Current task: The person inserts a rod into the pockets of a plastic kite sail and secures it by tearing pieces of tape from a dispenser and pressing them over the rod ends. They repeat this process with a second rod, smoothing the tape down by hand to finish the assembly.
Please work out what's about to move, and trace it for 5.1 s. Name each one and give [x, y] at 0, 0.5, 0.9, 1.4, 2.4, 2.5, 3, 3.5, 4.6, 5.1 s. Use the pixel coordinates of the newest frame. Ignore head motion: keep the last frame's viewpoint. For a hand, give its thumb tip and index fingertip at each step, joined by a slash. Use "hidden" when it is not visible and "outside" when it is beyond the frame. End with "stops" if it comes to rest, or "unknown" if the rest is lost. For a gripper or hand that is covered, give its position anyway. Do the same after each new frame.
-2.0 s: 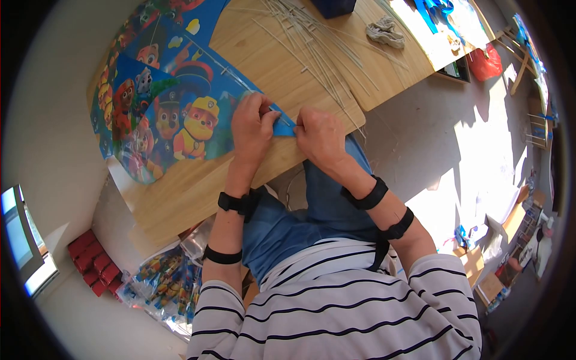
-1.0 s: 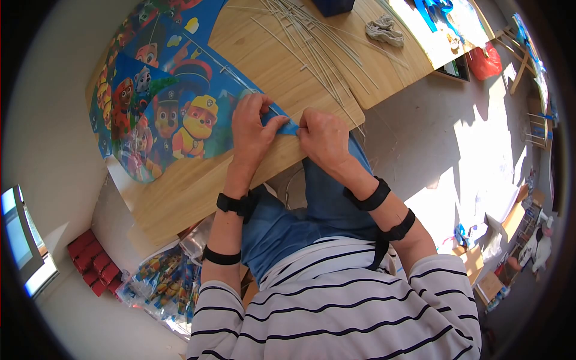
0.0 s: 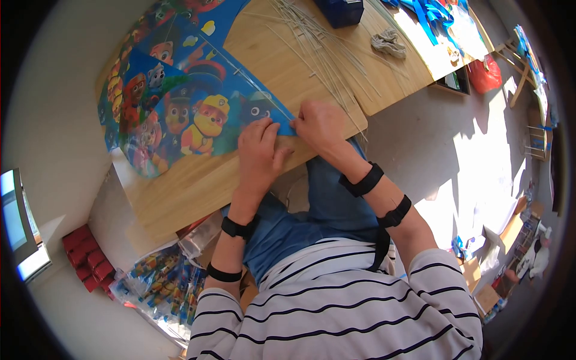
piece of clear tape: hidden hidden hidden [351, 1] [361, 30] [354, 37] [242, 71] [238, 72] [242, 73] hidden
left hand: [286, 147]/[277, 126] [286, 153]/[277, 130] [289, 154]/[280, 131] [288, 153]/[279, 131] [286, 155]/[276, 133] [284, 153]/[273, 131] [255, 123]/[239, 105] [261, 109]/[241, 90] [265, 110]/[241, 80] [268, 109]/[244, 78]
right hand: [293, 122]/[306, 120] [309, 121]/[316, 120] outside outside/[357, 2] [360, 23]/[362, 25] [353, 35]/[354, 37] [244, 65]/[247, 64] [241, 65]/[244, 64] [247, 56]/[248, 55] outside

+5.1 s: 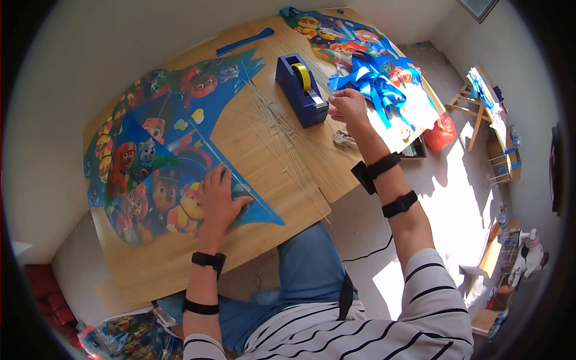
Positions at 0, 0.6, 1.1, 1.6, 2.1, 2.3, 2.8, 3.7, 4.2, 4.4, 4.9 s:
piece of clear tape: hidden hidden [323, 109] [323, 119] [259, 143] [223, 154] [218, 159] stops
left hand: [248, 199]/[228, 171] [248, 199]/[228, 171] [247, 200]/[228, 171] [247, 200]/[228, 171] [247, 199]/[227, 172] [246, 197]/[226, 172] [228, 198]/[212, 179] [236, 190]/[217, 171] stops
right hand: [329, 97]/[332, 96] [324, 102]/[326, 104] [328, 110]/[330, 111] [324, 114]/[326, 118] [262, 137]/[265, 140] [225, 150]/[226, 148] [219, 153]/[222, 152] [220, 144]/[229, 144] [221, 155]/[227, 150] stops

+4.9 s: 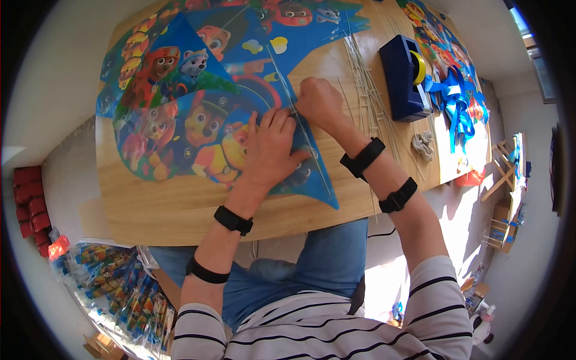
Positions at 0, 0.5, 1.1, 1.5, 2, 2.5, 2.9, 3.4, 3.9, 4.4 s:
blue cartoon-printed plastic kite sail: [207, 108] [207, 108] [207, 108] [207, 108] [208, 115] [232, 158] [228, 160] [203, 112] [200, 105] [202, 130]
thin white kite rod: [300, 123] [300, 123] [300, 123] [300, 123] [297, 123] [327, 134] [325, 134] hidden hidden hidden
left hand: [303, 154]/[294, 123] [303, 153]/[294, 123] [286, 183]/[280, 161] [287, 191]/[282, 167] [247, 194]/[216, 160] [297, 243]/[281, 208] [205, 223]/[173, 198] [287, 255]/[269, 220] [229, 204]/[202, 168] [225, 189]/[199, 160]
right hand: [302, 100]/[306, 97] [301, 98]/[306, 95] [293, 101]/[296, 97] [291, 101]/[298, 94] [304, 157]/[315, 149] [330, 159]/[339, 148] [332, 156]/[337, 152] outside [84, 18]/[73, 13] [256, 215]/[250, 184]

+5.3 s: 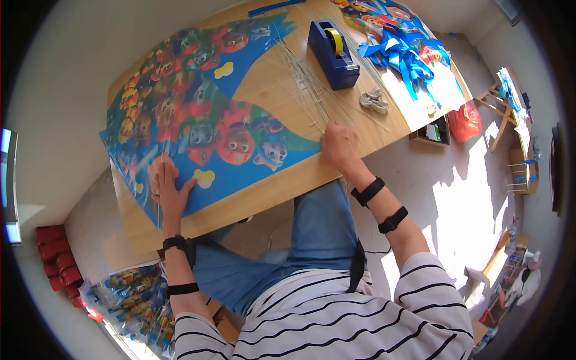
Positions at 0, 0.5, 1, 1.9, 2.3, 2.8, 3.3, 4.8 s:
thin white kite rod: [311, 112] [254, 143] [237, 180] [256, 183] stops
left hand: [193, 182]/[165, 165] [189, 186]/[163, 166] [210, 196]/[202, 188] [238, 189]/[237, 188] stops
right hand: [329, 135]/[330, 135] [305, 155]/[301, 153] [255, 179]/[252, 179] [322, 161]/[326, 160] [320, 160]/[324, 160] [320, 159]/[325, 159] [313, 155]/[319, 156] [313, 155]/[319, 156]

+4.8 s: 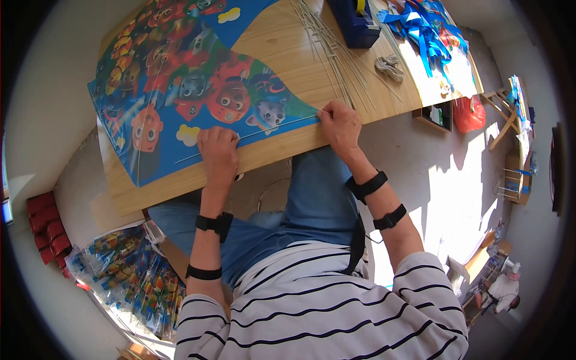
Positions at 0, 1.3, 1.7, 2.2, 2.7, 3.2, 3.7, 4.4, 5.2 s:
left hand: [235, 140]/[234, 138] [236, 141]/[235, 139] [236, 140]/[234, 138] [235, 138]/[233, 138] [235, 138]/[234, 138] [236, 139]/[234, 138] [234, 139]/[232, 138] [232, 154]/[229, 136] unknown
right hand: [320, 112]/[326, 114] [322, 112]/[326, 114] [322, 112]/[327, 114] [323, 112]/[327, 114] [323, 112]/[327, 114] [321, 112]/[326, 114] [321, 112]/[326, 115] [380, 73]/[381, 69] [403, 81]/[404, 83]

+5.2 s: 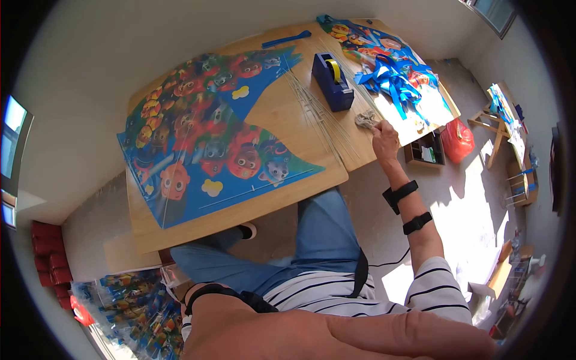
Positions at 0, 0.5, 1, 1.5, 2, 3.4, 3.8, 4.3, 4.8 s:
thin white kite rod: hidden hidden [300, 101] [286, 116] [249, 175] [250, 205] [250, 200] stops
right hand: [375, 128]/[376, 129] [366, 116]/[369, 116] [309, 121]/[312, 120] [329, 160]/[331, 165] [331, 220]/[335, 223] [337, 154]/[338, 154] [326, 128]/[339, 124] [319, 129]/[323, 127] [311, 131]/[314, 134]

